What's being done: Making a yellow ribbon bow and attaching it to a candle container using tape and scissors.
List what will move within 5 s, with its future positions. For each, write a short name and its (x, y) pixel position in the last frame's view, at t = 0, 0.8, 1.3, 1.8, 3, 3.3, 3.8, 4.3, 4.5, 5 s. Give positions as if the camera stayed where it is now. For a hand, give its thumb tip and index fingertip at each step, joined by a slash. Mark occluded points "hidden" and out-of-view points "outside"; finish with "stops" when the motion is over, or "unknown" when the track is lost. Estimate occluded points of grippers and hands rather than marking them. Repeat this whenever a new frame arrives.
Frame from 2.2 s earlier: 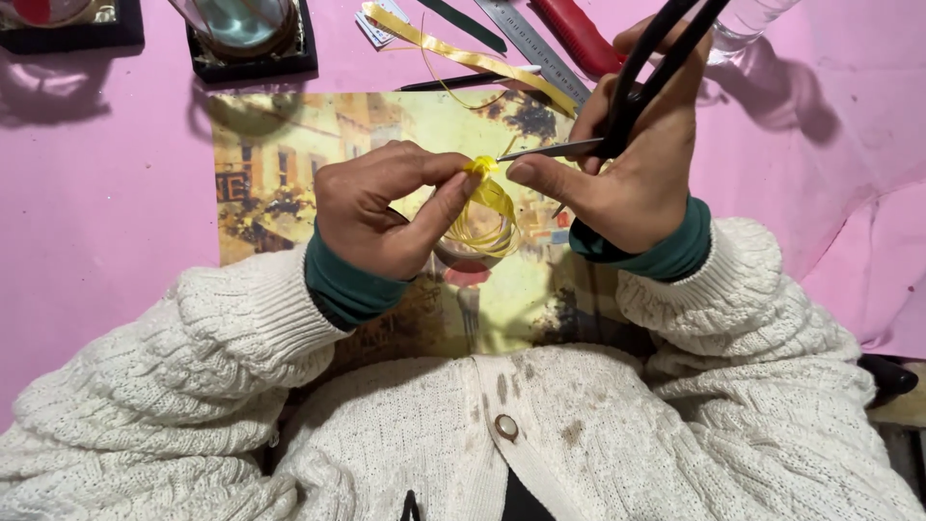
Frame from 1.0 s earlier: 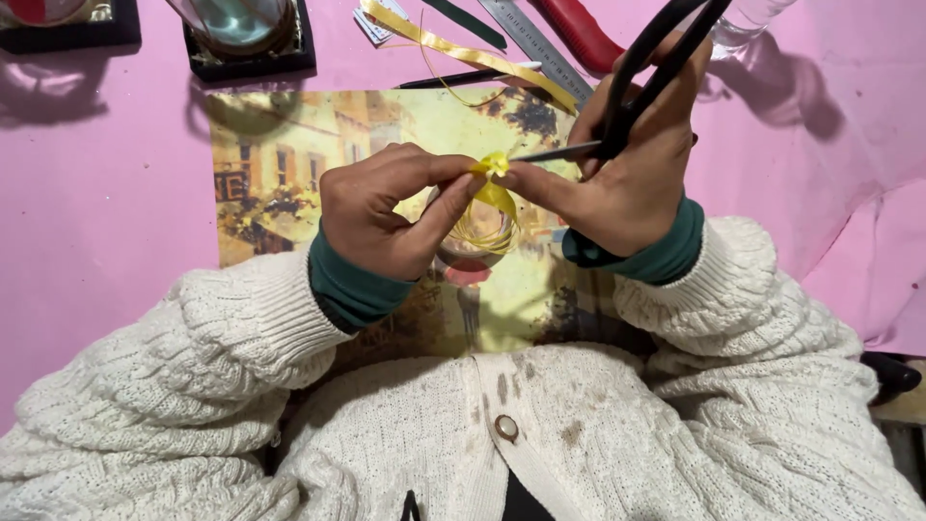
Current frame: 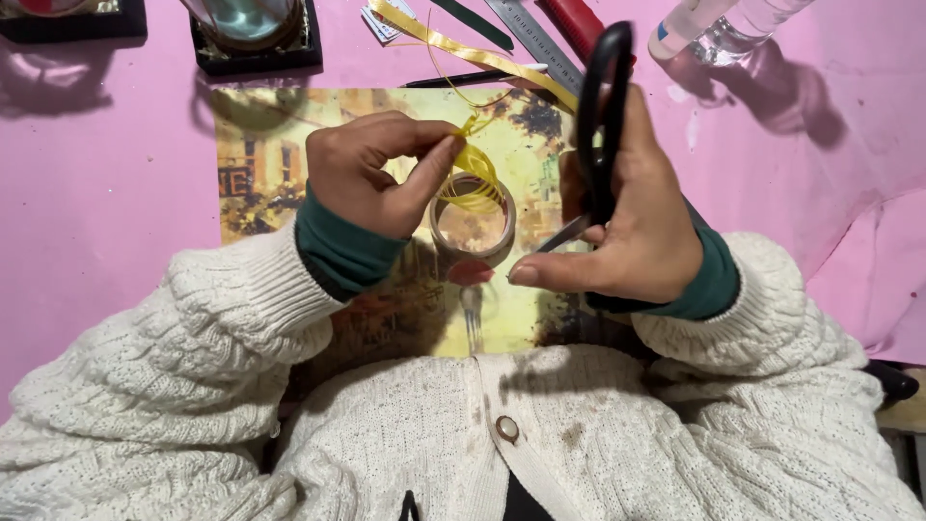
yellow ribbon bow: (472, 162) (500, 197) (495, 198) (488, 185) (499, 196) (463, 155) (474, 236) (454, 261) stops
black-handled scissors: (598, 188) (593, 152) (603, 132) (580, 153) (587, 140) (582, 194) (602, 100) (575, 131) (578, 132) (562, 146)
left hand: (457, 146)/(460, 143) (483, 188)/(486, 181) (475, 183)/(483, 174) (466, 152)/(472, 155) (480, 180)/(488, 174) (452, 132)/(455, 125) (474, 225)/(478, 217) (469, 241)/(485, 248) (466, 242)/(478, 249) (460, 245)/(472, 248)
right hand: (512, 241)/(577, 50) (489, 175)/(643, 35) (492, 172)/(665, 23) (480, 194)/(552, 36) (490, 172)/(576, 67) (497, 251)/(545, 77) (545, 160)/(611, 28) (511, 218)/(575, 88) (515, 227)/(580, 87) (504, 225)/(566, 73)

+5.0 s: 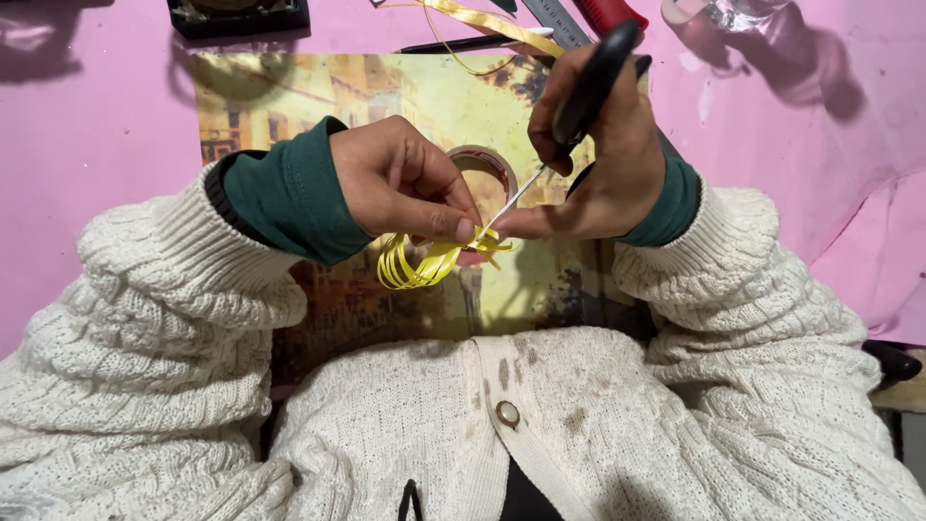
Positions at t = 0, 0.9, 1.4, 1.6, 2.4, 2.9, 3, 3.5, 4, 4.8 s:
yellow ribbon bow: (446, 253) (417, 205) (444, 226) (457, 229) (458, 249) (459, 232) (458, 231) (454, 232) (440, 218) (442, 218)
black-handled scissors: (564, 137) (583, 194) (598, 125) (605, 135) (589, 144) (600, 136) (605, 134) (579, 155) (624, 143) (585, 164)
left hand: (459, 239)/(472, 242) (428, 183)/(432, 184) (459, 208)/(471, 207) (466, 211)/(481, 211) (470, 241)/(482, 236) (468, 228)/(472, 229) (464, 221)/(472, 222) (466, 221)/(468, 228) (450, 202)/(458, 202) (449, 200)/(460, 198)
right hand: (504, 218)/(570, 60) (540, 284)/(501, 102) (524, 206)/(598, 65) (525, 208)/(619, 87) (506, 215)/(563, 35) (527, 225)/(579, 17) (538, 219)/(582, 54) (503, 227)/(573, 42) (560, 239)/(583, 59) (537, 245)/(544, 26)

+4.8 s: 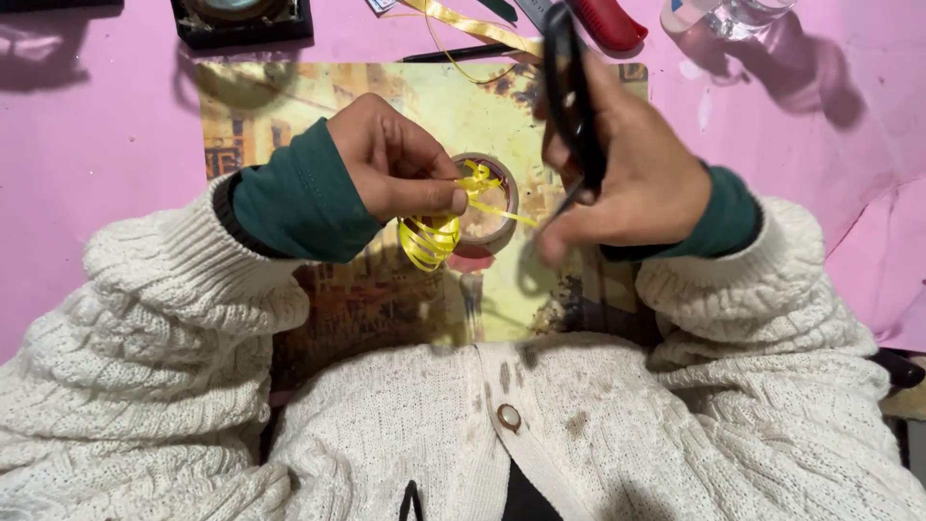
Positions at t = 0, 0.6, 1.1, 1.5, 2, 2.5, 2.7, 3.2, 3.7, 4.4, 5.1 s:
yellow ribbon bow: (444, 220) (442, 211) (455, 231) (449, 226) (483, 191) (475, 215) (475, 216) (471, 218) (469, 217) (454, 195) (490, 148)
black-handled scissors: (587, 166) (610, 123) (576, 151) (578, 162) (586, 102) (616, 125) (621, 128) (645, 116) (609, 140) (637, 160) (533, 131)
left hand: (451, 202)/(462, 200) (455, 200)/(465, 197) (466, 219)/(476, 217) (452, 199)/(463, 197) (490, 181)/(496, 174) (483, 194)/(477, 200) (479, 198)/(480, 200) (475, 198)/(469, 206) (466, 195)/(464, 204) (451, 160)/(447, 168) (478, 156)/(477, 130)
right hand: (539, 247)/(546, 29) (537, 228)/(614, 105) (501, 208)/(530, 59) (527, 229)/(512, 74) (531, 109)/outside (535, 211)/(621, 64) (530, 225)/(622, 75) (529, 210)/(652, 51) (509, 204)/(665, 1) (574, 266)/(576, 37) (514, 105)/(536, 56)

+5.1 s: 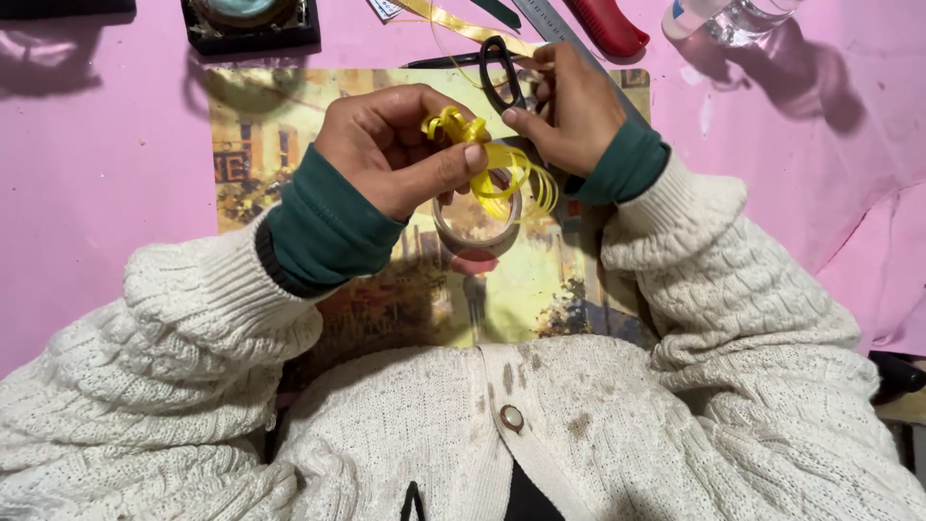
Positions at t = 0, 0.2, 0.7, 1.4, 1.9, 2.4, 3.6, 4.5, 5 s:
yellow ribbon bow: (489, 156) (480, 143) (492, 159) (491, 160) (490, 161) (493, 151) (482, 151) (487, 134) (477, 114)
left hand: (477, 164)/(476, 138) (473, 152)/(470, 125) (472, 163)/(468, 151) (478, 168)/(470, 153) (478, 169)/(467, 148) (477, 162)/(469, 140) (474, 158)/(464, 135) (469, 144)/(459, 124) (454, 122)/(444, 109)
right hand: (514, 111)/(536, 63) (532, 115)/(529, 70) (533, 169)/(550, 86) (546, 170)/(543, 104) (534, 172)/(556, 104) (559, 152)/(578, 78) (508, 196)/(565, 137) (594, 119)/(623, 76) (472, 185)/(496, 79)

